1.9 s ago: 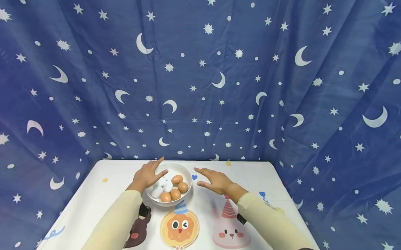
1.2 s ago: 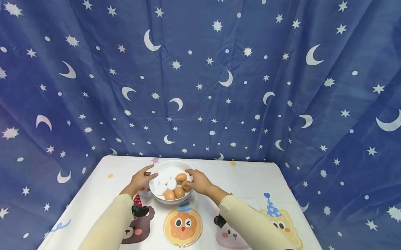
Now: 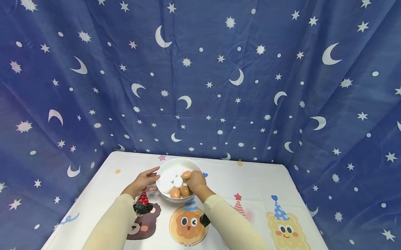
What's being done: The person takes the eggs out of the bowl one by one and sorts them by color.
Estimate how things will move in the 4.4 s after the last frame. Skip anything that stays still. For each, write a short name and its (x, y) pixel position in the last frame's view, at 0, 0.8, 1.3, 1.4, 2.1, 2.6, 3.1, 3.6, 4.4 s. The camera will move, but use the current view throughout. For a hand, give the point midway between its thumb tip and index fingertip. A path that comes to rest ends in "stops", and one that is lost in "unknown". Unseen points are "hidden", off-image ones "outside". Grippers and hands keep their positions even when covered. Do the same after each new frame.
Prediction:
brown egg: hidden hidden (188, 184) (187, 184) (186, 181) (189, 175) (206, 166) (220, 172) (220, 177)
right hand: (190, 183) (188, 185) (188, 185) (187, 185) (186, 180) (190, 174) (206, 165) (221, 171) (222, 175)

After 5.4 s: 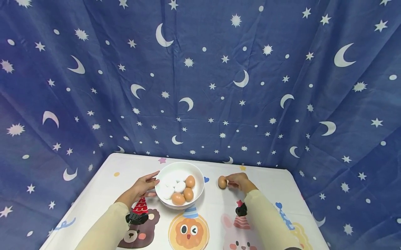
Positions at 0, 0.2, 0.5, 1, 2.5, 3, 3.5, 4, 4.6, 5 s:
brown egg: (190, 181) (190, 181) (190, 181) (190, 181) (185, 181) (185, 182) (185, 179) (197, 174) (222, 171) (231, 177)
right hand: (226, 178) (227, 173) (215, 169) (194, 174) (185, 180) (185, 182) (186, 177) (197, 173) (222, 170) (231, 176)

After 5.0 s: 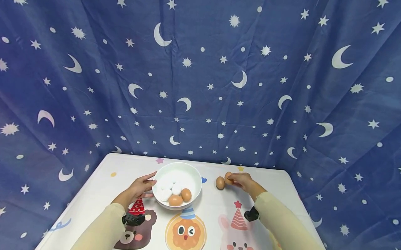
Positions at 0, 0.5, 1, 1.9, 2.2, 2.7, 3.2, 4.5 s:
right hand: (228, 176) (231, 183) (231, 182) (227, 176) (206, 177) (185, 186) (184, 192) (181, 190)

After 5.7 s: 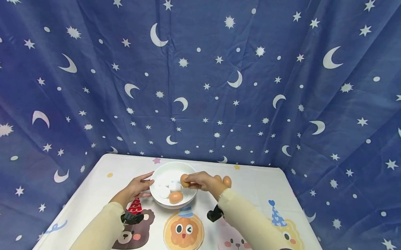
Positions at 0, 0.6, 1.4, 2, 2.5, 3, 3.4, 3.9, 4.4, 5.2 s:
brown egg: (185, 181) (200, 173) (234, 173) (235, 182) stops
right hand: (184, 179) (199, 173) (233, 173) (232, 181) (235, 182) (236, 181) (238, 173) (198, 171) (175, 187) (173, 195)

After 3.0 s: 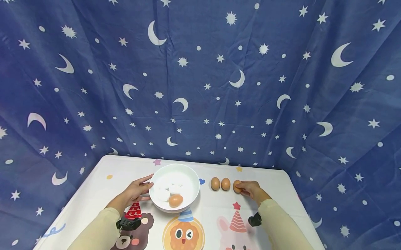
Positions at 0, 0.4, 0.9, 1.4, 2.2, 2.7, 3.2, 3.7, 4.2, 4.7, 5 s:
brown egg: (175, 200) (175, 200) (175, 200) (175, 200) (174, 200) (173, 200) (173, 201) (171, 200) (172, 200) (173, 193) (178, 190)
right hand: (238, 184) (240, 176) (199, 174) (175, 190) (173, 199) (173, 199) (172, 199) (170, 199) (170, 199) (172, 191) (177, 188)

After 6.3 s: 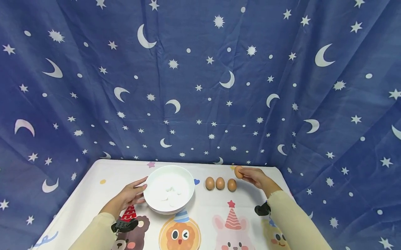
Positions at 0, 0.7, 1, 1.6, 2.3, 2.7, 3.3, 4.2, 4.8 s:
brown egg: (239, 172) (243, 185) (243, 186) (242, 186) (245, 187) stops
right hand: (238, 170) (242, 183) (242, 184) (244, 184) (217, 164) (189, 169) (174, 182) (173, 186) (173, 186)

